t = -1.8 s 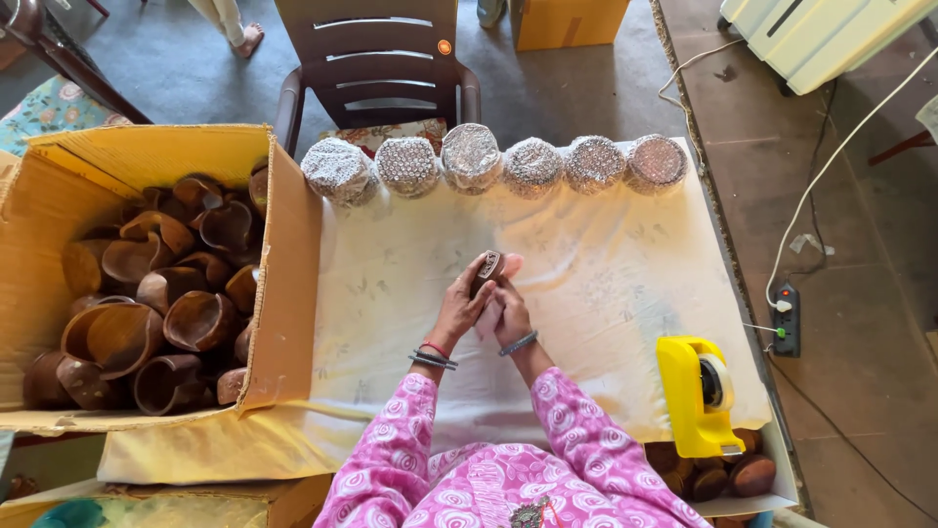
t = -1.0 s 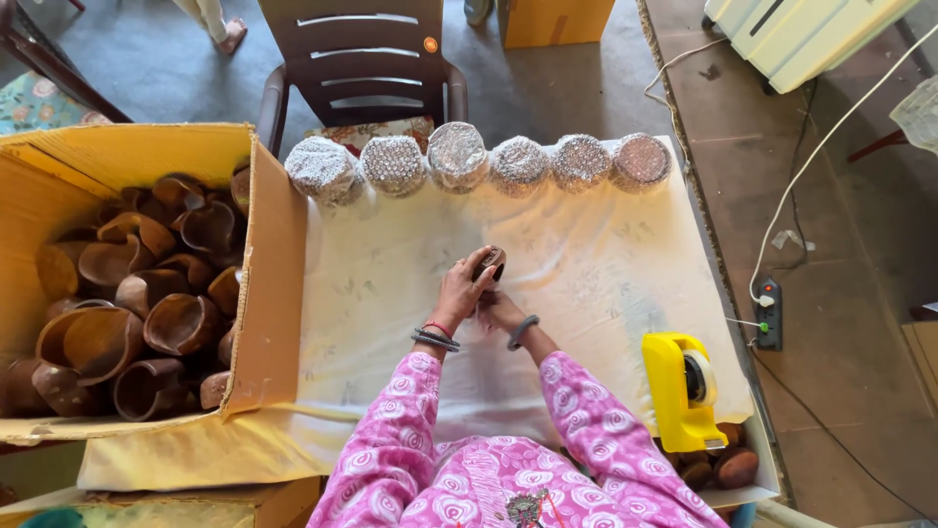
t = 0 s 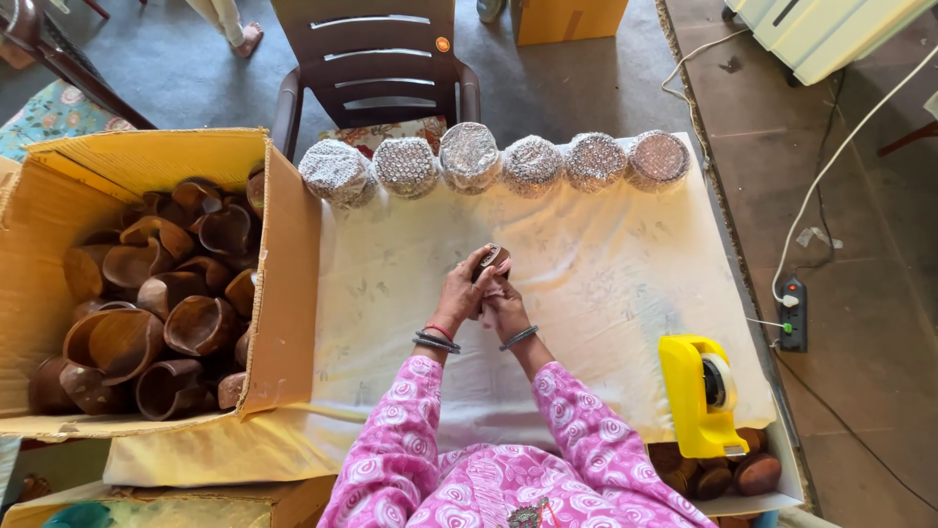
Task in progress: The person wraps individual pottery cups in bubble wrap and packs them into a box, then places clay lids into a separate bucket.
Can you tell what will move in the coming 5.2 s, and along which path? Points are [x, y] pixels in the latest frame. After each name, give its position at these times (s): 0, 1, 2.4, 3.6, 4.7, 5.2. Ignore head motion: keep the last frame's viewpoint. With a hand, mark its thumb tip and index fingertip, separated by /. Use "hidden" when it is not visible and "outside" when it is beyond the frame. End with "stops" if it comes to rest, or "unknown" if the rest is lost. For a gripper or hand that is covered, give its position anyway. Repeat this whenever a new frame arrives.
brown octagonal clay pot: [490, 265] [494, 270] hidden [494, 285] [513, 281] [502, 299]
pink cloth: [494, 287] [498, 288] [484, 279] [510, 244] [547, 252] [525, 281]
left hand: [493, 269]/[487, 245] [498, 276]/[490, 249] [500, 303]/[492, 284] [502, 302]/[483, 283] [511, 303]/[493, 284] [509, 309]/[498, 286]
right hand: [487, 290]/[486, 280] [491, 299]/[505, 269] [477, 281]/[489, 265] [503, 249]/[519, 232] [540, 254]/[537, 256] [521, 290]/[534, 275]

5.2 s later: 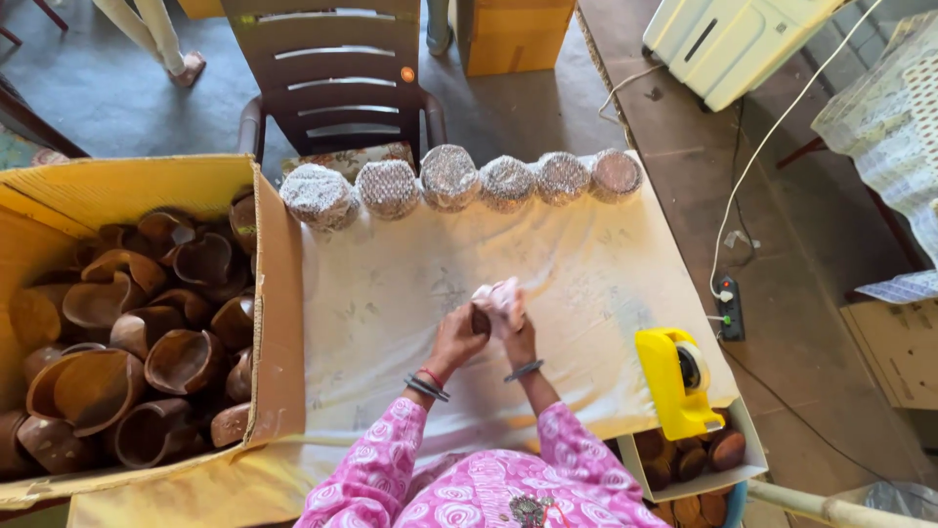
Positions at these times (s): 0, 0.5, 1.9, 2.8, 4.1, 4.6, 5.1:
pink cloth: [501, 299] [482, 302] [495, 291] [488, 299] [518, 311] [517, 293] [494, 302]
right hand: [497, 308]/[509, 293] [479, 310]/[483, 286] [490, 298]/[487, 291] [488, 299]/[493, 283] [503, 313]/[515, 306] [511, 299]/[513, 275] [504, 301]/[503, 281]

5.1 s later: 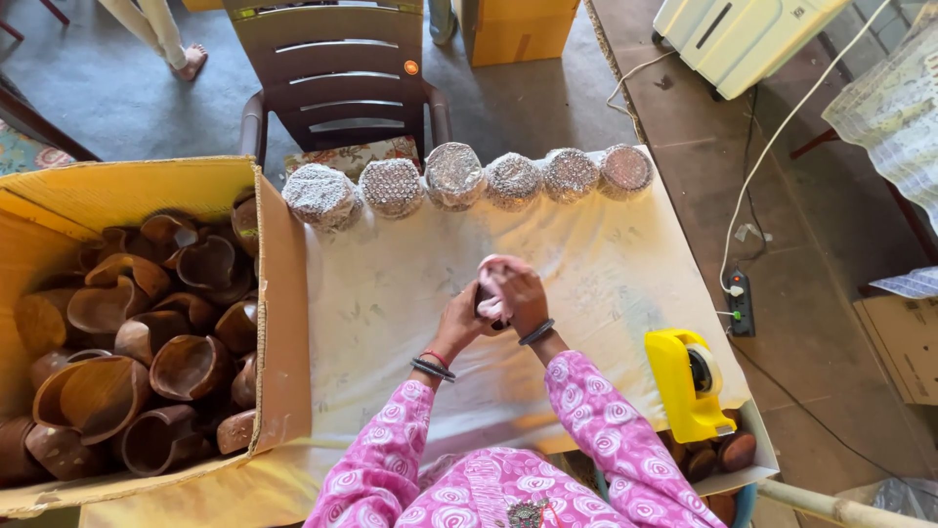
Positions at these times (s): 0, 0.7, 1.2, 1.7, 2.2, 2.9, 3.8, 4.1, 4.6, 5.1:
brown octagonal clay pot: [488, 304] [495, 298] [495, 296] [494, 295] [491, 300] [500, 294] [505, 295] stops
pink cloth: [494, 289] [517, 285] [526, 296] [512, 282] [518, 295] [509, 301] [505, 312] [503, 316] [518, 300] [529, 299]
left hand: [496, 315]/[482, 285] [500, 320]/[484, 278] [489, 328]/[475, 295] [498, 317]/[485, 278] [494, 311]/[472, 265] [493, 317]/[491, 267] [496, 307]/[500, 270] stops
right hand: [504, 287]/[503, 268] [515, 282]/[521, 261] [509, 297]/[519, 286] [513, 281]/[509, 261] [508, 306]/[532, 284] [504, 316]/[495, 306] [502, 305]/[504, 301] [508, 315]/[502, 304] [512, 296]/[512, 292] [502, 324]/[496, 318]

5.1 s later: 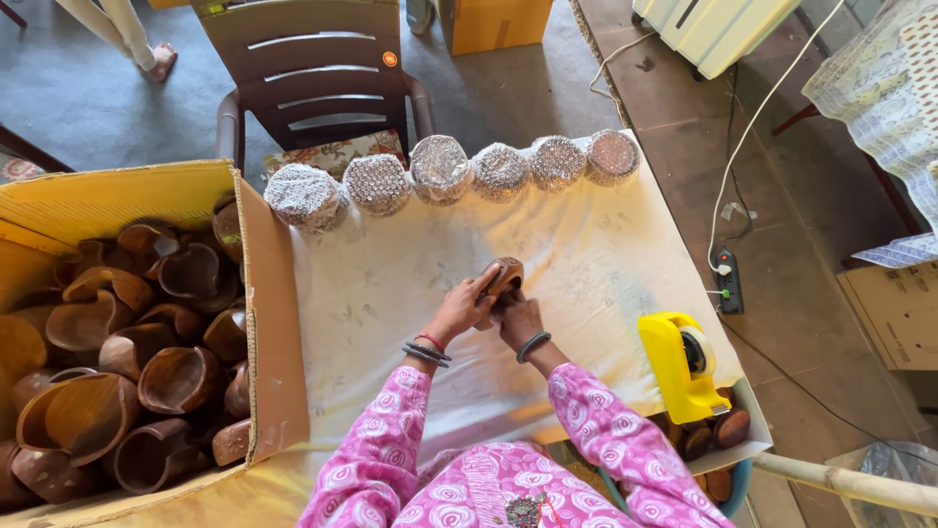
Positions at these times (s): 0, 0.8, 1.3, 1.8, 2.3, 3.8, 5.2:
brown octagonal clay pot: [501, 286] [501, 287] [498, 296] [496, 283] [476, 286] [465, 294] [477, 307]
pink cloth: [522, 289] [541, 286] [508, 250] [531, 265] [531, 314] [515, 309] [497, 270]
left hand: [493, 300]/[497, 263] [497, 307]/[482, 267] [503, 308]/[492, 289] [487, 299]/[476, 275] [450, 288]/[445, 282] outside/[520, 526] [474, 283]/[487, 295]
right hand: [497, 315]/[490, 310] [548, 291]/[546, 285] [513, 261]/[516, 256] [534, 268]/[522, 282] [541, 324]/[543, 321] [512, 327]/[513, 311] [505, 270]/[499, 268]

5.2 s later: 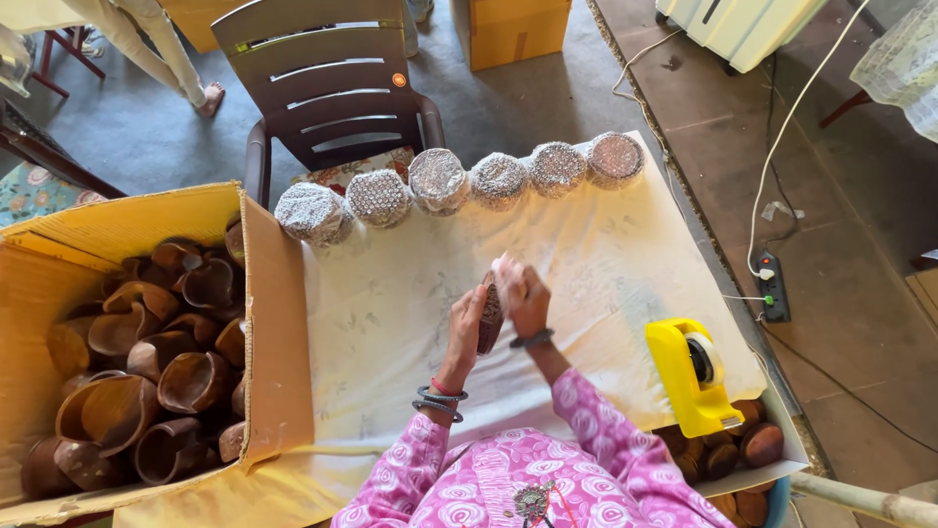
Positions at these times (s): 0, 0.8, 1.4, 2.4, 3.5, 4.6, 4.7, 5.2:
brown octagonal clay pot: [488, 312] [479, 301] [486, 312] [519, 312] [486, 302] [500, 317] [503, 319] [482, 297]
pink cloth: [504, 274] [502, 307] [502, 286] [505, 272] [513, 290] [515, 269] [511, 269] [536, 362]
left hand: [481, 288]/[496, 299] [453, 283]/[471, 273] [482, 303]/[486, 315] [505, 308]/[511, 319] [460, 285]/[479, 284] [484, 305]/[502, 323] [483, 305]/[505, 321] [506, 331]/[494, 322]
right hand: [512, 273]/[507, 272] [507, 303]/[504, 291] [511, 278]/[506, 266] [505, 286]/[492, 285] [514, 289]/[503, 285] [524, 263]/[511, 248] [518, 265]/[502, 257] [532, 328]/[531, 329]

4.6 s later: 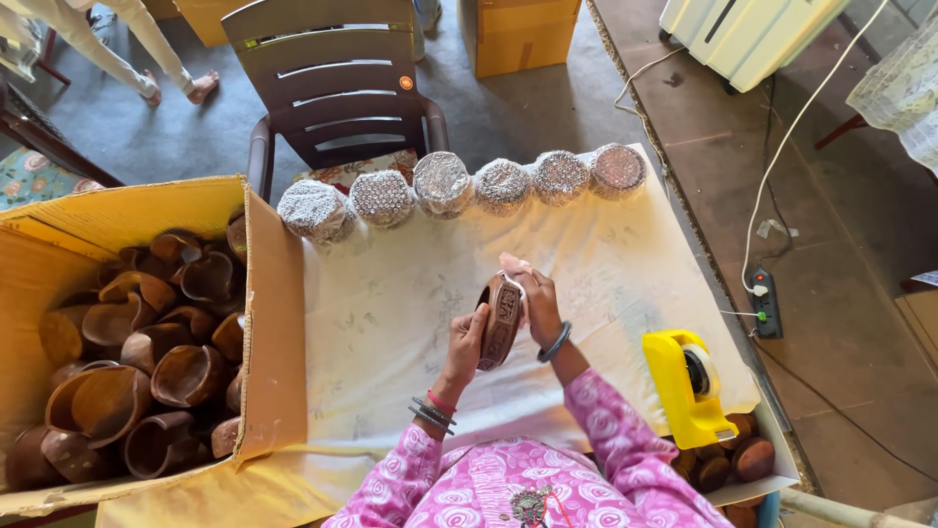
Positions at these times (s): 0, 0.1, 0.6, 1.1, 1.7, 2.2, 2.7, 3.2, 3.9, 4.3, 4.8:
brown octagonal clay pot: [498, 321] [500, 323] [481, 300] [488, 284] stops
pink cloth: [514, 274] [510, 273] [530, 367] [553, 334] [564, 333] [571, 326] stops
left hand: [483, 308]/[500, 327] [481, 308]/[503, 325] [503, 335]/[491, 326] [473, 334]/[469, 303] [443, 365]/[451, 366] stops
right hand: [525, 268]/[512, 253] [518, 270]/[502, 261] [529, 333]/[527, 335] [558, 318]/[560, 322] [551, 362]/[581, 336] [694, 464]/[708, 461] [716, 434]/[729, 424] [727, 524]/[727, 526] [603, 484]/[611, 470] [594, 465]/[593, 465] [603, 466]/[605, 465]

